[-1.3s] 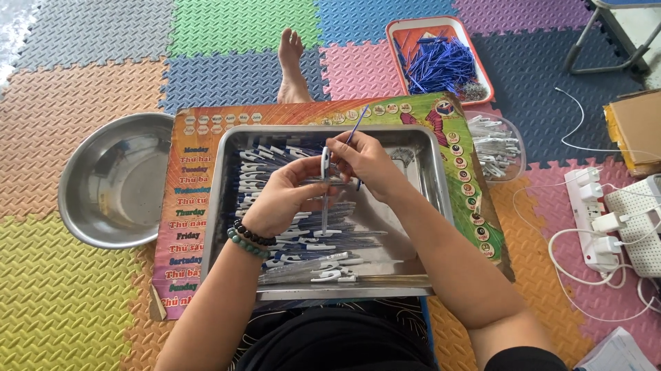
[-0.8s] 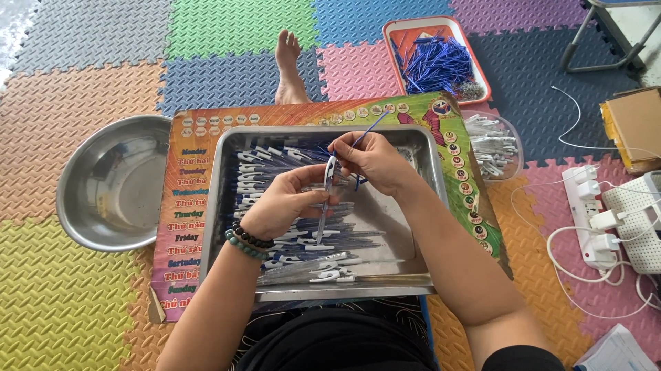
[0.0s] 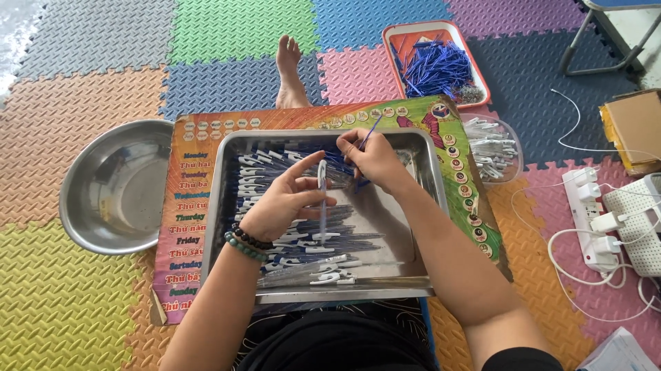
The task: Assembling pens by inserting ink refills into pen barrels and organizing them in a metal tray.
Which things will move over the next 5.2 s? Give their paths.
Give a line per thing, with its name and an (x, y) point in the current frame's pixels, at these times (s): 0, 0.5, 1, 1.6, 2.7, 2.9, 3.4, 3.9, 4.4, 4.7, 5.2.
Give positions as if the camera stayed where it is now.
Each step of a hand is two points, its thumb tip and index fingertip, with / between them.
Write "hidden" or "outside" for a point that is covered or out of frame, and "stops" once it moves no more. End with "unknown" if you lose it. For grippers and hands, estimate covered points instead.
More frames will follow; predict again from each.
clear pen barrel with white clip: (322, 200) (300, 193) (311, 203) (292, 198) (297, 197) (300, 199) (303, 196) hidden hidden hidden hidden
clear pen barrel with white clip: hidden hidden hidden hidden hidden hidden hidden hidden hidden (292, 167) (314, 150)
blue ink refill: (368, 135) (355, 152) (366, 144) (365, 144) (363, 143) (373, 138) (392, 128) (366, 130) (334, 132) (322, 148) (355, 120)
blue ink refill: hidden hidden (332, 155) (338, 148) (334, 143) (350, 131) hidden hidden hidden hidden hidden
left hand: (325, 196)/(321, 154) (308, 175)/(319, 162) (315, 184)/(326, 162) (309, 176)/(320, 165) (310, 174)/(317, 161) (309, 174)/(315, 158) (314, 181)/(320, 165) (319, 263)/(315, 258) (252, 181)/(258, 181) (248, 178)/(255, 175) (303, 143)/(297, 129)
right hand: (337, 142)/(339, 142) (324, 150)/(320, 167) (342, 132)/(332, 145) (337, 140)/(332, 152) (325, 155)/(326, 160) (338, 148)/(341, 150) (390, 147)/(394, 147) (350, 164)/(353, 155) (338, 158)/(332, 157) (325, 170)/(329, 169) (338, 133)/(335, 146)

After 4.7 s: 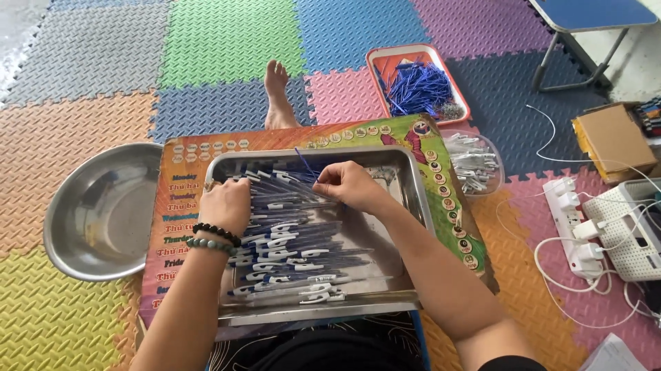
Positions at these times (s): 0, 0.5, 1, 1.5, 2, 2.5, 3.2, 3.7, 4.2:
clear pen barrel with white clip: (281, 188) (301, 171) (299, 197) (302, 194) (304, 194) (305, 194) (313, 209) (313, 221) (302, 216)
blue ink refill: (309, 168) (339, 141) (334, 151) (331, 159) (330, 164) (330, 164) (351, 160) (366, 146) (345, 159)
blue pen plunger: hidden hidden hidden (296, 155) (294, 156) (295, 155) (321, 169) (333, 159) (316, 174)
left hand: (237, 199)/(244, 196) (290, 164)/(284, 151) (290, 171)/(295, 160) (307, 190)/(304, 161) (306, 192)/(301, 162) (309, 188)/(303, 161) (318, 206)/(325, 186) (319, 215)/(328, 197) (308, 202)/(314, 178)
right hand: (312, 190)/(317, 188) (324, 154)/(321, 166) (314, 169)/(315, 167) (303, 175)/(306, 172) (301, 178)/(305, 174) (300, 176)/(305, 171) (317, 161)/(322, 168) (342, 139)/(334, 141) (317, 159)/(322, 175)

